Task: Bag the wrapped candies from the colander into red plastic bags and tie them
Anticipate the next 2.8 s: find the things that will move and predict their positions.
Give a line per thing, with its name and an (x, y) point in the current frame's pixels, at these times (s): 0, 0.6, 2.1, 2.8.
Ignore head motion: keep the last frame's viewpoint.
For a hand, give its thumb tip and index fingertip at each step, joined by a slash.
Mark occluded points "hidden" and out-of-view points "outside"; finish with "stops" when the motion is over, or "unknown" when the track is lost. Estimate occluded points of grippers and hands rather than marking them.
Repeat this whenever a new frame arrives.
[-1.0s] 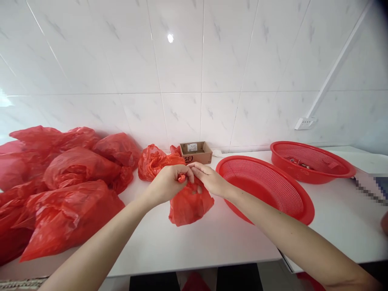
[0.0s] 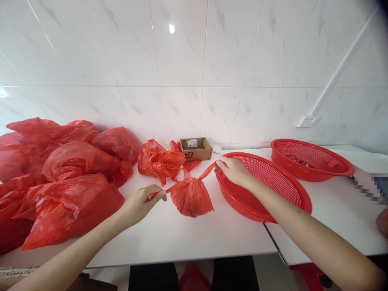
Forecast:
filled red plastic bag: (191, 196) (196, 221) (198, 221) (199, 224)
left hand: (167, 191)/(166, 202) (184, 242)/(198, 201) (193, 217)/(196, 201) (189, 239)/(203, 242)
right hand: (216, 163)/(216, 170) (206, 215)/(215, 192) (207, 218)/(204, 204) (198, 189)/(197, 191)

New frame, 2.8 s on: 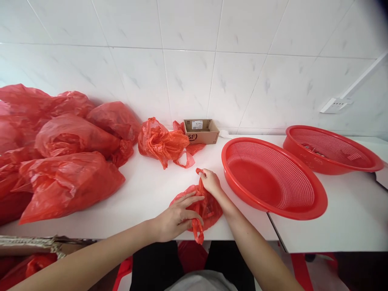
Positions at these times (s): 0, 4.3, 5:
red plastic colander: (330, 150) (345, 131) (234, 182)
red candy with black and white lettering: hidden (318, 121) (214, 155)
dark red candy with white heart: hidden (329, 142) (239, 176)
small dark red candy with white heart: hidden (336, 126) (229, 158)
red wrapped candy: hidden (326, 152) (252, 199)
red and gold wrapped candy: hidden (314, 147) (242, 208)
right hand: (200, 174)/(199, 176) (342, 164)/(352, 163) (307, 207)/(300, 199)

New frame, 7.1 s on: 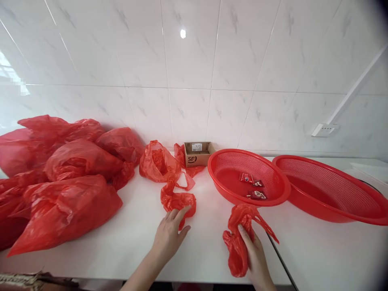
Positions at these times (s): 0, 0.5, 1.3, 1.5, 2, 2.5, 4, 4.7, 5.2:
red plastic bag with handles: (240, 237) (232, 239) (215, 237) (219, 237) (217, 234) (194, 221) (217, 234) (212, 246) (194, 229)
crumpled red plastic bag: (178, 200) (140, 139) (178, 198) (181, 195) (144, 184) (143, 199) stops
left hand: (187, 224)/(189, 209) (148, 163)/(146, 155) (199, 221)/(198, 206) (195, 224)/(197, 210) (171, 203)/(172, 203) (162, 208)/(163, 211) (204, 237)/(210, 256) (205, 242)/(208, 247) (171, 200)/(170, 205)
right hand: (239, 225)/(234, 224) (229, 229)/(226, 230) (216, 227)/(213, 217) (218, 227)/(215, 221) (222, 222)/(214, 220) (236, 221)/(236, 229) (223, 237)/(220, 218) (222, 235)/(213, 231) (221, 270)/(223, 280)

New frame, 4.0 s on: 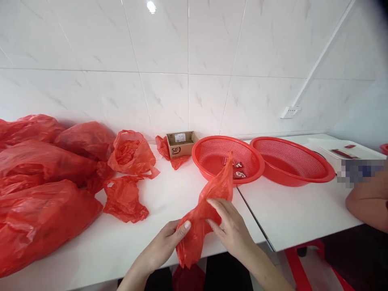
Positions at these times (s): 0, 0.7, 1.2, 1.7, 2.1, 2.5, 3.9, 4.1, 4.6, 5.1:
red plastic bag with handles: (203, 217) (198, 228) (181, 217) (191, 217) (198, 217) (195, 215) (213, 221) (211, 224) (206, 224) (210, 221)
red candy with black and white lettering: (228, 161) (228, 161) (228, 161) (228, 161) (228, 161) (228, 161) hidden (228, 171) (218, 163) (188, 206)
left hand: (191, 221)/(198, 237) (192, 226)/(196, 229) (155, 193)/(155, 199) (158, 205)/(157, 203) (174, 218)/(176, 202) (171, 216)/(175, 196) (180, 219)/(187, 213) (179, 224)/(185, 213) (176, 225)/(179, 211) (184, 216)/(188, 213)
right hand: (210, 218)/(205, 201) (208, 216)/(199, 214) (209, 246)/(211, 253) (207, 194)/(215, 192) (205, 209)/(193, 209) (211, 220)/(201, 211) (220, 173)/(217, 164) (229, 176)/(225, 166) (219, 161)/(214, 162) (190, 205)/(187, 202)

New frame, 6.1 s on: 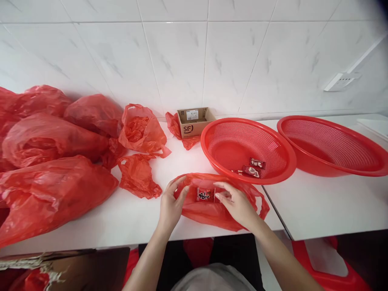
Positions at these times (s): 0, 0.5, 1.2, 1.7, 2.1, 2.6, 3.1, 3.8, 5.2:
red plastic bag with handles: (215, 202) (215, 205) (222, 207) (222, 205) (219, 208) (218, 209) (211, 209) (212, 213) (215, 211)
dark red candy with white heart: (252, 171) (252, 171) (246, 154) (206, 200) (195, 206) stops
small dark red candy with white heart: (257, 163) (257, 163) (257, 163) (257, 163) (251, 159) (243, 155) (203, 197) (202, 201) (202, 201)
red wrapped candy: hidden hidden hidden hidden hidden hidden hidden (234, 165) (224, 216)
left hand: (187, 186)/(186, 177) (182, 198)/(177, 179) (184, 202)/(175, 182) (190, 204)/(187, 186) (184, 209)/(182, 186) (185, 209)/(184, 189) (184, 208)/(176, 185) (181, 212)/(174, 189) (181, 212)/(173, 190)
right hand: (217, 194)/(213, 187) (223, 211)/(213, 183) (242, 165)/(240, 155) (207, 212)/(199, 190) (249, 163)/(245, 152) (244, 159)/(242, 155) (214, 196)/(209, 192) (236, 166)/(238, 164) (228, 166)/(226, 162)

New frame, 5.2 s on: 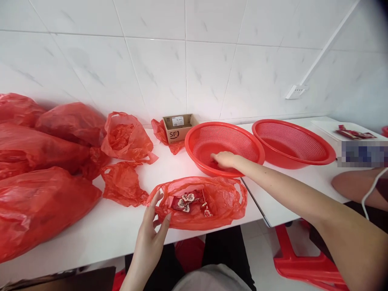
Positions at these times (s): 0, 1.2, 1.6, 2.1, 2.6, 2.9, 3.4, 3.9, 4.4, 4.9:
red plastic bag with handles: (199, 204) (197, 205) (197, 206) (187, 171) (183, 187) (182, 185) (166, 184) (179, 185) (172, 196) (188, 178)
left hand: (169, 212)/(161, 193) (169, 212)/(160, 193) (158, 216)/(157, 212) unknown
right hand: (213, 166)/(211, 163) (226, 183)/(217, 177) (235, 198)/(238, 187) (275, 129)/(270, 137) (244, 85)/(263, 120) (180, 128)/(196, 123) (189, 139)/(183, 142) (181, 144)/(164, 145) (181, 165)/(181, 162) (222, 139)/(220, 144)

